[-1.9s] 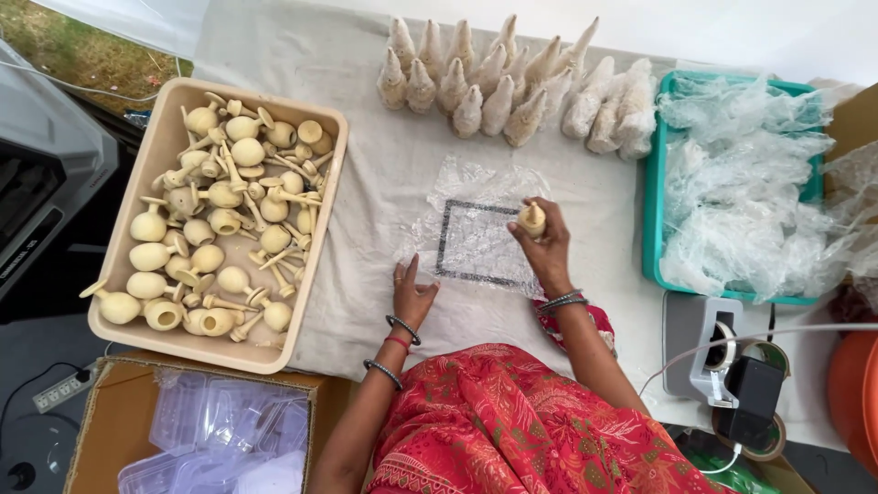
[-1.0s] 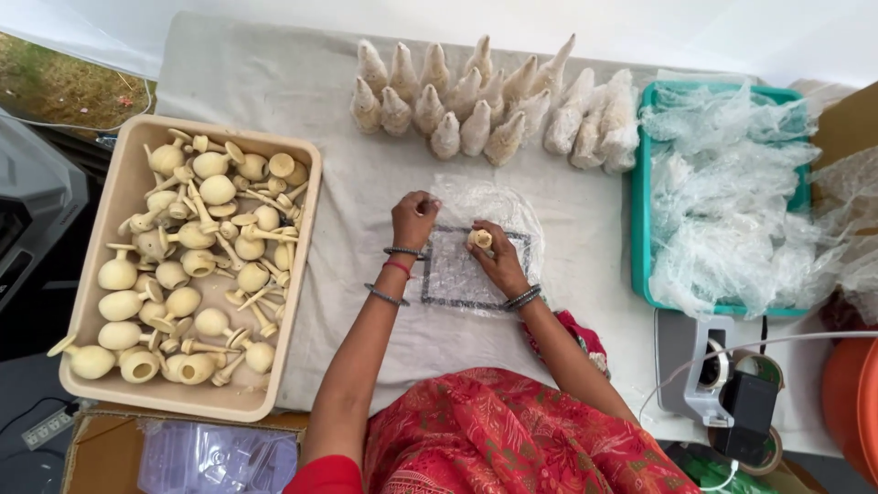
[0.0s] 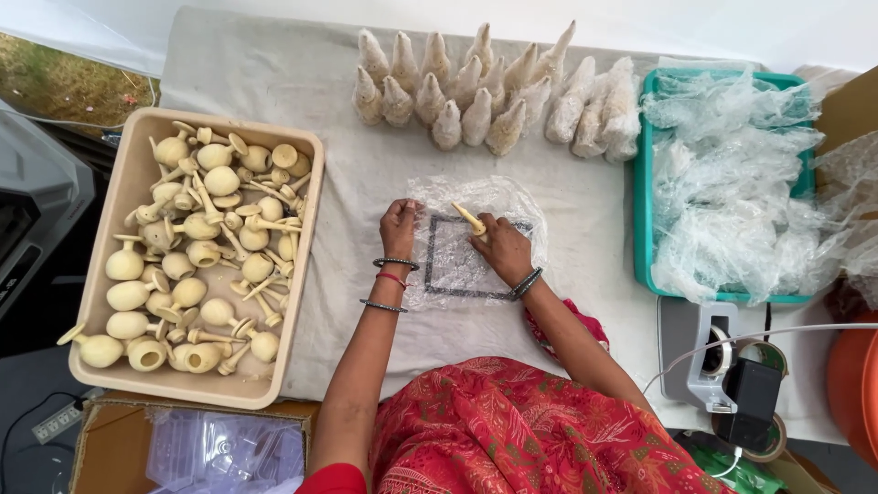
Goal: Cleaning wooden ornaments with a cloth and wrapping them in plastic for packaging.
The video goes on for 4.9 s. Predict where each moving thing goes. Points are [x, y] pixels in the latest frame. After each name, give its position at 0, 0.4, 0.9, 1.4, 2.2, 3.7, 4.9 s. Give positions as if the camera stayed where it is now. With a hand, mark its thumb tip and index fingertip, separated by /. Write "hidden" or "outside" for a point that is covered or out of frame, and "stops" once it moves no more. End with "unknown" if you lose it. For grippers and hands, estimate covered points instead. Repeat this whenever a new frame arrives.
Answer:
wooden ornament with pointed stem: [477, 228] [494, 224] [476, 236] [476, 238] [479, 248] [483, 252] [474, 249]
clear bubble wrap sheet: [475, 243] [477, 234] [481, 254] [482, 256] [488, 254] [482, 266] [472, 263]
left hand: [411, 201]/[417, 203] [447, 216]/[431, 186] [427, 213]/[433, 205] [409, 224]/[407, 224] [477, 240]/[471, 232] [461, 253]/[459, 241] [458, 265]/[456, 268]
right hand: [469, 239]/[480, 217] [481, 233]/[494, 213] [476, 248]/[484, 233] [472, 251]/[484, 228] [485, 245]/[500, 208] [487, 266]/[498, 231] [470, 258]/[485, 242]

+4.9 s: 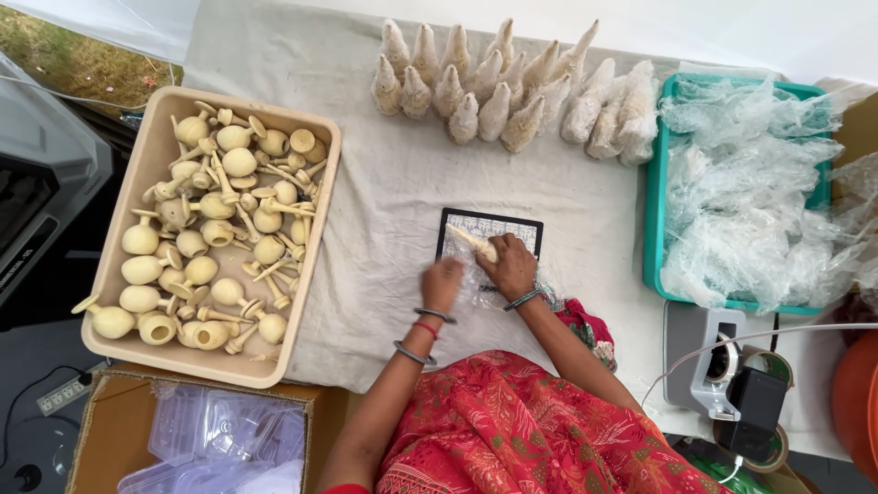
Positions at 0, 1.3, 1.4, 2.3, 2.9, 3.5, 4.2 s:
wooden ornament with pointed stem: [480, 247] [493, 231] [500, 229] [487, 257] [500, 220] [469, 194] [451, 196]
clear bubble wrap sheet: [477, 261] [493, 231] [500, 229] [487, 264] [492, 246] [478, 219] [466, 219]
left hand: [462, 262]/[460, 266] [504, 295]/[503, 265] [506, 308]/[501, 270] [502, 294]/[487, 241] [461, 239]/[466, 208] [494, 228]/[494, 209] [477, 211]/[466, 192]
right hand: [475, 255]/[491, 240] [504, 234]/[490, 232] [497, 237]/[491, 232] [502, 246]/[499, 260] [505, 219]/[497, 222] [506, 221]/[515, 186] [497, 244]/[516, 205]

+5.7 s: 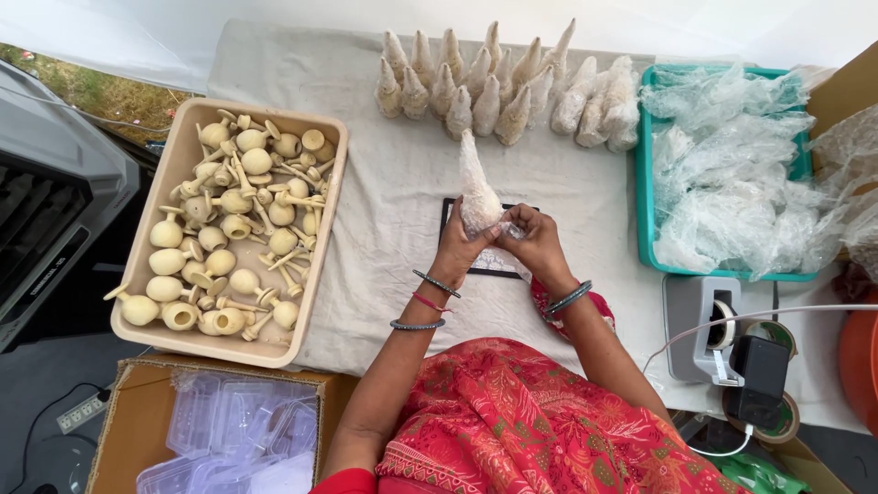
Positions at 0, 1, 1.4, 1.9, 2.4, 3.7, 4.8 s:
wooden ornament with pointed stem: [477, 196] [486, 209] [495, 205] [517, 203] [507, 204] [501, 217] [511, 180]
clear bubble wrap sheet: [480, 204] [489, 216] [495, 211] [516, 207] [506, 207] [499, 223] [511, 184]
left hand: [501, 231]/[480, 193] [500, 242]/[498, 214] [513, 249]/[506, 206] [474, 228]/[454, 202] [507, 253]/[489, 238] [511, 250]/[488, 195] [515, 199]/[504, 158]
right hand: [496, 233]/[501, 222] [501, 237]/[522, 240] [498, 233]/[515, 202] [516, 210]/[518, 191] [499, 221]/[509, 197] [503, 237]/[501, 215] [519, 168]/[518, 164]

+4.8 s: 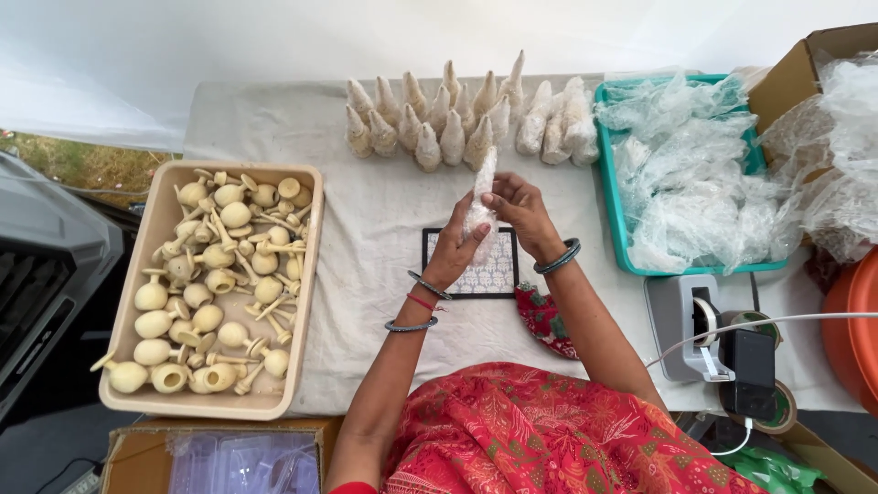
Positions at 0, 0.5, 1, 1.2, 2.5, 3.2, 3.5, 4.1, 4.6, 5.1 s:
wooden ornament with pointed stem: [481, 209] [486, 204] [481, 212] [486, 211] [484, 237] [500, 242] [506, 238] [503, 232] [515, 259] [502, 227]
clear bubble wrap sheet: [481, 213] [486, 208] [480, 215] [485, 215] [484, 240] [499, 244] [506, 239] [503, 232] [513, 261] [502, 229]
left hand: [487, 226]/[473, 189] [483, 213]/[486, 201] [481, 217]/[480, 203] [485, 223]/[480, 209] [483, 232]/[482, 223] [499, 243]/[494, 230] [510, 243]/[508, 232] [508, 243]/[493, 230] [501, 243]/[528, 242] [496, 226]/[502, 217]
right hand: [486, 197]/[486, 193] [494, 199]/[493, 197] [528, 257]/[527, 246] [596, 392]/[591, 388] [740, 368]/[738, 374] [741, 397]/[743, 405] [622, 384]/[623, 384] [513, 230]/[521, 235] [525, 238]/[527, 231] [504, 247]/[526, 214]

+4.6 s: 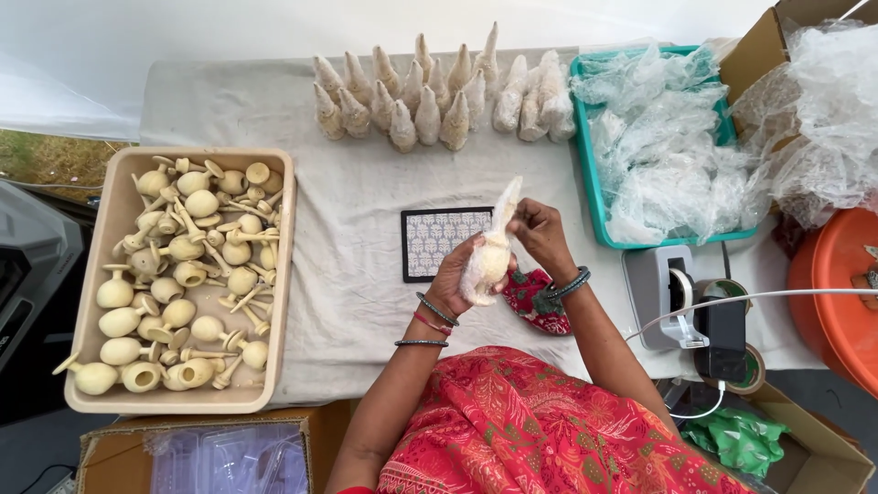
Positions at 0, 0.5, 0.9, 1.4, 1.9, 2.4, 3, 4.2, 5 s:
wooden ornament with pointed stem: [492, 251] [478, 219] [486, 226] [479, 225] [478, 214] [473, 220] [472, 212] [460, 222] [474, 219]
clear bubble wrap sheet: [491, 254] [478, 222] [486, 229] [479, 227] [478, 217] [473, 223] [472, 215] [459, 223] [473, 221]
left hand: [478, 237]/[505, 233] [472, 219]/[478, 209] [441, 225]/[461, 205] [468, 250]/[458, 249] [467, 233]/[461, 227] [464, 237]/[474, 233] [478, 232]/[477, 227] [461, 234]/[457, 226] [475, 236]/[471, 232]
right hand: [502, 229]/[504, 222] [481, 240]/[502, 205] [503, 234]/[492, 225] [495, 235]/[488, 222] [488, 228]/[488, 212] [485, 234]/[484, 216] [480, 212]/[479, 203] [709, 336]/[707, 341] [652, 388]/[654, 387]

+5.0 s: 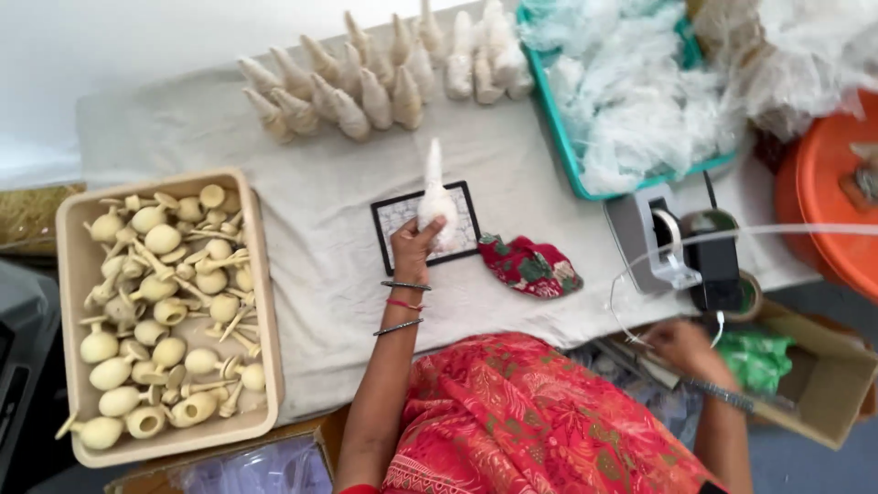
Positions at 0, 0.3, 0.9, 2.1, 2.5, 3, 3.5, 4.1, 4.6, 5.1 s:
wooden ornament with pointed stem: [436, 206] [446, 209] [446, 213] [433, 209] [424, 219] [412, 218] [340, 138] [335, 131] stops
clear bubble wrap sheet: [436, 207] [446, 211] [447, 214] [434, 211] [424, 220] [412, 218] [340, 138] [335, 131] stops
red floral cloth: [530, 266] [530, 266] [530, 266] [530, 266] [530, 266] [530, 266] [530, 266] [530, 266] [525, 260] [541, 214]
left hand: [440, 223]/[437, 218] [449, 226]/[441, 219] [447, 232]/[440, 221] [417, 231]/[429, 223] [409, 246]/[417, 232] [370, 239]/[394, 223] [324, 253]/[334, 249] [324, 266]/[332, 263] [345, 265]/[347, 273] [307, 291]/[289, 281]
right hand: [643, 342]/[645, 340] [466, 236]/[479, 240] [454, 220]/[461, 216] [442, 193]/[434, 190] [417, 225]/[414, 213] [393, 209]/[383, 192] [300, 135]/[309, 125] [333, 181]/[332, 165] [508, 238]/[513, 230] [531, 246]/[526, 217]

